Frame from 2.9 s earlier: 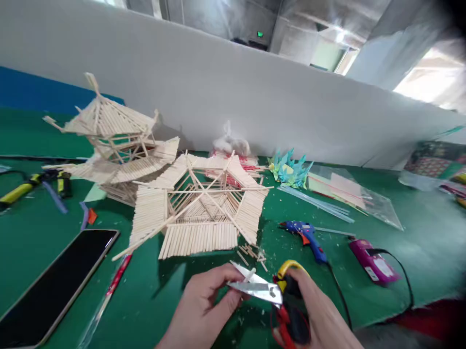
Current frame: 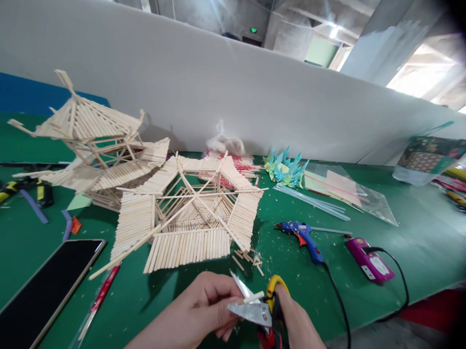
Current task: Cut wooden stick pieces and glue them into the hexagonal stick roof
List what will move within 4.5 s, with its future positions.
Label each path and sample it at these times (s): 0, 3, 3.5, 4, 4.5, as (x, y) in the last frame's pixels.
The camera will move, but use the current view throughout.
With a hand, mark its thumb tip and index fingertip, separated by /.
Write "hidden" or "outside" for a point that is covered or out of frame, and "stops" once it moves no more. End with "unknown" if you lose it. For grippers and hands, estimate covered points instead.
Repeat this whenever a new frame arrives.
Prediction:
short wooden stick: (252, 298) (249, 289) (249, 293) (249, 291) (250, 288)
left hand: (251, 299)/(250, 327) (242, 290)/(245, 318) (243, 291)/(243, 316) unknown
right hand: (262, 327)/(262, 306) (257, 314)/(256, 299) (251, 308)/(254, 299) (256, 319)/(256, 295) (260, 314)/(256, 295)

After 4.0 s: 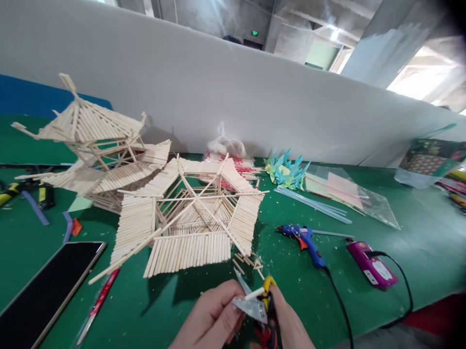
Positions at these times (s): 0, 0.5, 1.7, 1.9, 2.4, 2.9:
red and yellow handled scissors: (266, 315) (266, 318) (266, 318) (279, 311) hidden hidden
short wooden stick: (251, 297) (251, 294) (245, 296) (230, 284) (254, 292) hidden
right hand: (257, 325)/(257, 300) (261, 320)/(257, 300) (260, 333)/(257, 301) (278, 340)/(276, 299) unknown

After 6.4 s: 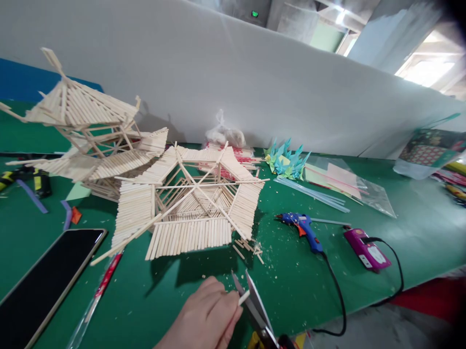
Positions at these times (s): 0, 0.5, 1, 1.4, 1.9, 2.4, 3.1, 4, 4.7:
red and yellow handled scissors: hidden hidden (262, 320) (268, 311) (267, 310) (266, 310) (267, 312) (267, 311) (265, 316)
short wooden stick: (243, 298) (239, 301) (240, 288) (242, 283) (243, 285) (244, 283) (243, 289) (246, 287) (247, 290)
left hand: (237, 316)/(243, 320) (228, 313)/(236, 344) (232, 299)/(234, 330) (229, 296)/(238, 311) (230, 295)/(243, 302) (231, 296)/(242, 303) (241, 294)/(242, 324) (243, 293)/(245, 317) (241, 298)/(250, 318)

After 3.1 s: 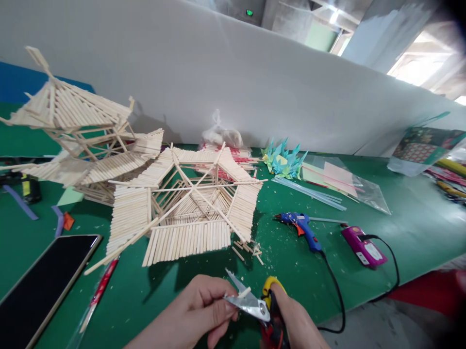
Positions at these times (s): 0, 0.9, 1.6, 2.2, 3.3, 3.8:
red and yellow handled scissors: (268, 313) (268, 313) (266, 317) (262, 318) (291, 275) (285, 280)
short wooden stick: (244, 293) (247, 290) (248, 293) (243, 287) (229, 277) hidden
left hand: (242, 298)/(244, 328) (244, 297)/(247, 321) (243, 302)/(252, 322) (242, 294)/(228, 340) (233, 274)/(238, 286) (250, 285)/(261, 282)
right hand: (260, 323)/(259, 305) (263, 320)/(262, 305) (260, 326)/(255, 308) (253, 308)/(244, 325) (290, 281)/(293, 263) (289, 291)/(285, 262)

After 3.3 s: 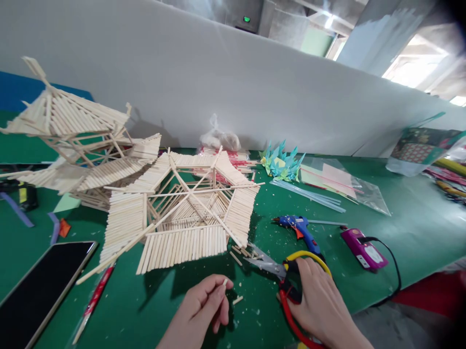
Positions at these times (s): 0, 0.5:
left hand: (229, 281)/(235, 293) (247, 291)/(259, 288)
right hand: (289, 287)/(292, 268) (288, 297)/(284, 266)

